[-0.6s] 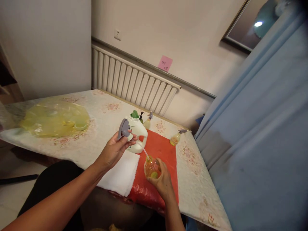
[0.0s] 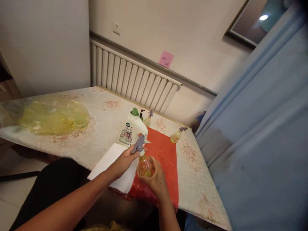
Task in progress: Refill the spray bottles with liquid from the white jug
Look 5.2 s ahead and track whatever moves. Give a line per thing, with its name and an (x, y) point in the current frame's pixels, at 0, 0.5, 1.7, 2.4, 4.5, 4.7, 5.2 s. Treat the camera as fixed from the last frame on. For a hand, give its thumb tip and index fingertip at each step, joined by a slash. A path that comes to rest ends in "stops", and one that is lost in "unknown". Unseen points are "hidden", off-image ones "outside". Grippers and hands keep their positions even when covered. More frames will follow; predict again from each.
clear yellow spray bottle: (145, 168) (144, 170) (160, 144) (148, 125) (146, 123) stops
grey trigger spray head with tube: (140, 144) (141, 147) (161, 129) (147, 118) stops
clear yellow spray bottle: (175, 137) (175, 137) (175, 137) (175, 137) (184, 144) (172, 153) (143, 181)
grey trigger spray head with tube: (182, 129) (182, 129) (182, 129) (182, 129) (194, 132) (183, 138) (153, 156)
left hand: (143, 152)/(145, 146) (143, 155)/(147, 148) (128, 156)/(128, 155) (125, 158)/(126, 154) (125, 157)/(125, 154) (127, 155)/(126, 155) (151, 166)/(155, 161)
right hand: (142, 176)/(149, 156) (140, 178)/(147, 158) (155, 151)/(160, 141) (143, 131)/(148, 125) (180, 143)/(187, 142) (170, 153)/(176, 147) (140, 189)/(146, 167)

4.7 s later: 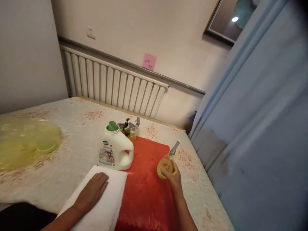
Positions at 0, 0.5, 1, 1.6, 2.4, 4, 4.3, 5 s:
clear yellow spray bottle: (165, 167) (126, 222) outside outside outside (141, 167) (135, 154) (124, 129)
grey trigger spray head with tube: (175, 149) (134, 189) (116, 204) (113, 208) (109, 198) (89, 174) (96, 172) (96, 169)
left hand: (110, 181)/(109, 180) (132, 205)/(139, 193) (126, 216)/(124, 202) (125, 220)/(123, 205) (124, 210)/(122, 196) (97, 182)/(106, 176) (103, 179)/(113, 177) (104, 178)/(112, 175)
right hand: (162, 169)/(169, 159) outside/(132, 196) outside/(123, 208) outside/(126, 204) outside/(122, 214) (140, 175)/(146, 156) unknown

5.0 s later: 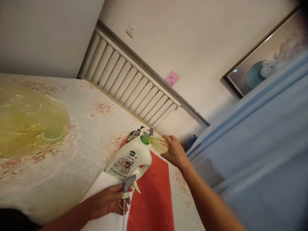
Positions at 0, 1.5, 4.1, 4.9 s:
clear yellow spray bottle: (160, 144) (160, 139) hidden outside
grey trigger spray head with tube: (128, 184) (128, 184) (149, 185) (152, 202)
left hand: (127, 192)/(132, 190) (125, 193)/(131, 190) (157, 202)/(153, 185) (154, 222)/(156, 203)
right hand: (165, 153)/(162, 137) (170, 145)/(162, 131) unknown

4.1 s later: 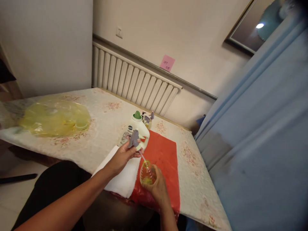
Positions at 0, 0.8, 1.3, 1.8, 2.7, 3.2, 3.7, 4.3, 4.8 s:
clear yellow spray bottle: hidden (144, 177) (153, 164) (152, 149) (151, 134) stops
grey trigger spray head with tube: (134, 139) (142, 153) (154, 148) (153, 137) (152, 126) stops
left hand: (138, 147)/(139, 142) (142, 162)/(147, 155) (149, 160)/(151, 147) (130, 163)/(131, 160) stops

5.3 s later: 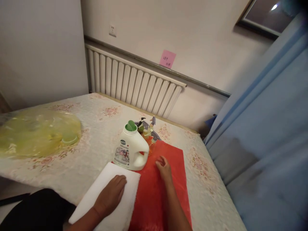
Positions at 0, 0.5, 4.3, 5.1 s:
left hand: (123, 185)/(127, 185) (122, 186)/(126, 187) (146, 185)/(141, 192) (125, 176)/(129, 179)
right hand: (157, 161)/(159, 156) (160, 209)/(160, 204) (163, 195)/(160, 206) (154, 149)/(159, 145)

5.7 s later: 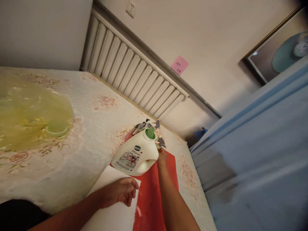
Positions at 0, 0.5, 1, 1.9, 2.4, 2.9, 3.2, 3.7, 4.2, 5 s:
clear yellow spray bottle: (158, 151) (162, 161) (154, 193) (140, 198) stops
grey trigger spray head with tube: (161, 142) (177, 153) (183, 187) (168, 189) (156, 187) (160, 187) (172, 189) (188, 197) (204, 196) (219, 197)
left hand: (135, 187)/(137, 189) (134, 186)/(137, 188) (134, 185)/(142, 177) (129, 216)/(144, 181) (130, 224)/(143, 186) (128, 225)/(144, 188) unknown
right hand: (154, 148)/(154, 146) (169, 157)/(170, 156) (168, 194)/(168, 188) (152, 196)/(153, 188) (147, 195)/(151, 182) (155, 194)/(156, 185) (165, 193)/(166, 187) (178, 196)/(178, 194) (194, 197)/(192, 197) (209, 199)/(206, 201)

